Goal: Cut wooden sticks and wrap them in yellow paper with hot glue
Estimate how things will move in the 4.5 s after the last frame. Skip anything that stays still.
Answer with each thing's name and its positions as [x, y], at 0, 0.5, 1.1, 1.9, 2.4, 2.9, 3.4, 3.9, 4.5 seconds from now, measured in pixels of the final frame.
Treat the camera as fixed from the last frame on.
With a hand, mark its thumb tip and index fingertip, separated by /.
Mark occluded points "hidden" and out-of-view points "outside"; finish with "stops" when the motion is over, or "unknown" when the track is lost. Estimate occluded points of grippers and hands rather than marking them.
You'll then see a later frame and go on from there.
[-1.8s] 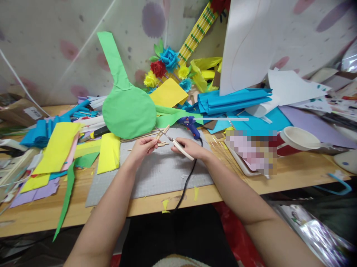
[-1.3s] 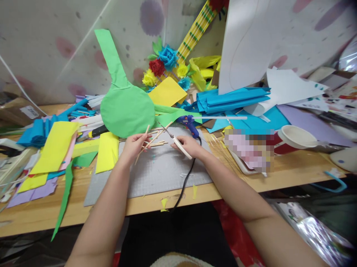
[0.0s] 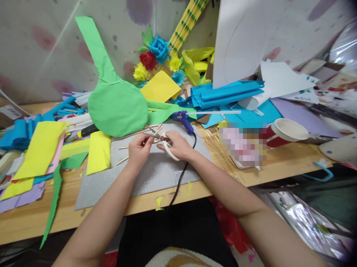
left hand: [153, 138]/[154, 141] [154, 139]/[154, 140] [154, 139]/[156, 144] [153, 139]/[153, 146] [153, 140]/[153, 147] [153, 139]/[155, 143] [152, 139]/[152, 147] stops

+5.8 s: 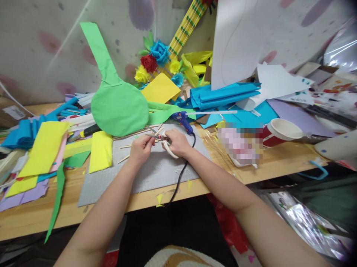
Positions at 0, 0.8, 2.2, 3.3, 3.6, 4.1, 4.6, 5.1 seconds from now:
white-handled scissors: [166, 141] [163, 141] [163, 143] [166, 143] [165, 142] [164, 142] [174, 143] [171, 147]
bunch of wooden sticks: [153, 136] [152, 135] [153, 138] [153, 136] [152, 135] [153, 135] [153, 137] [159, 140]
left hand: [153, 139]/[153, 146] [151, 136]/[152, 142] [155, 139]/[156, 145] [154, 138]/[158, 141] [153, 137]/[157, 139] [152, 137]/[155, 140] [152, 138]/[154, 138] [160, 142]/[160, 144]
right hand: [164, 144]/[165, 142] [161, 142]/[164, 142] [163, 144]/[166, 142] [164, 145]/[168, 144] [163, 144]/[166, 143] [162, 145]/[167, 144] [171, 151]/[177, 138] [159, 132]/[166, 142]

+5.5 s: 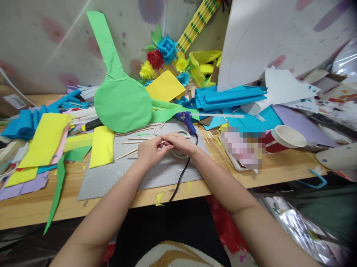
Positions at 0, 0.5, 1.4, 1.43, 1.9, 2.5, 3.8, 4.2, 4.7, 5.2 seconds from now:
white-handled scissors: [178, 150] [178, 150] [178, 150] [178, 150] [171, 141] [170, 137] [167, 142] stops
bunch of wooden sticks: [162, 142] [164, 141] [161, 137] [161, 137] [156, 136] [151, 139] stops
left hand: [171, 145]/[163, 145] [175, 145]/[161, 151] [147, 133]/[149, 133] [147, 133]/[149, 133] [142, 129]/[144, 130] [141, 130]/[143, 128] [153, 139]/[158, 140] [153, 138]/[158, 139] [152, 136]/[156, 141] [154, 137]/[155, 138]
right hand: [160, 136]/[162, 146] [165, 129]/[172, 143] [175, 138]/[174, 132] [175, 140]/[174, 134] [176, 147]/[175, 140] [175, 145]/[173, 137] [164, 151]/[168, 144] [163, 151]/[168, 144] [163, 146]/[171, 146] [161, 149]/[168, 145]

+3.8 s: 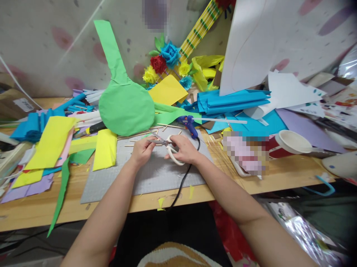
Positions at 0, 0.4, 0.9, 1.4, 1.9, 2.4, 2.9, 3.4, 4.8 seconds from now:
white-handled scissors: [170, 148] [171, 148] [170, 147] [170, 147] [170, 147] [181, 136] [179, 139] [175, 141] [172, 148]
bunch of wooden sticks: [153, 142] [153, 142] [154, 143] [154, 142] [153, 143] [154, 143] [153, 147] [126, 129] [150, 144]
left hand: [156, 143]/[160, 144] [156, 142]/[160, 143] [155, 140]/[159, 145] [156, 142]/[158, 142] [156, 140]/[158, 141] [155, 139]/[155, 139] [150, 149]/[148, 148] [131, 128]/[131, 131] [154, 146]/[156, 141]
right hand: [166, 155]/[171, 148] [165, 156]/[171, 148] [165, 150]/[174, 150] [163, 153]/[170, 149] [163, 153]/[171, 150] [180, 140]/[184, 141] [178, 144]/[183, 144] [177, 145]/[180, 140] [158, 150]/[150, 146]

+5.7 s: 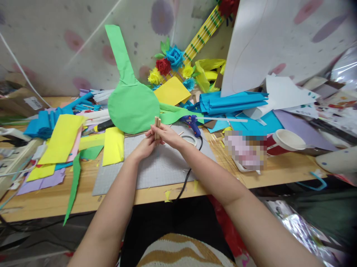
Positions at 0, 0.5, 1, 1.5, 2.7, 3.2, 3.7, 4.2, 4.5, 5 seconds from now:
bunch of wooden sticks: [157, 130] [133, 124] [126, 122] hidden [153, 134] [152, 135] [152, 136] [160, 135] stops
folded yellow paper: [113, 146] [113, 146] [113, 146] [113, 146] [113, 147] [114, 147] [127, 148] [145, 150] [151, 158] [153, 161]
left hand: [161, 141]/[161, 138] [144, 127]/[141, 127] [138, 127]/[136, 127] unknown
right hand: [149, 125]/[148, 132] [154, 153]/[152, 143] [162, 136]/[164, 125] [161, 138]/[161, 131] [159, 133]/[157, 135] [159, 132]/[158, 134] [156, 135]/[157, 136] [147, 138]/[146, 139] [155, 148]/[154, 139] [164, 147]/[159, 141]

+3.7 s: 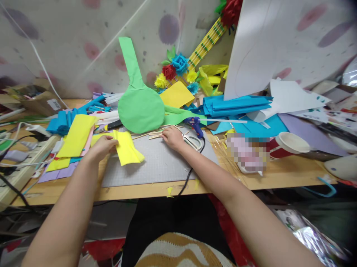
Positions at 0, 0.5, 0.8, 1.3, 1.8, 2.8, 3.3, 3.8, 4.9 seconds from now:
bunch of wooden sticks: [157, 135] [164, 133] stops
folded yellow paper: [134, 146] [150, 147] [155, 155] [157, 159] [160, 160] [154, 161] [152, 161] [151, 158] [151, 158]
right hand: [161, 135]/[161, 136] [153, 136]/[151, 137] [160, 147]/[159, 138] [168, 146]/[163, 141] [167, 145]/[163, 139] [161, 144]/[160, 145] [161, 146]/[160, 146] [170, 144]/[168, 144] [167, 146]/[165, 146]

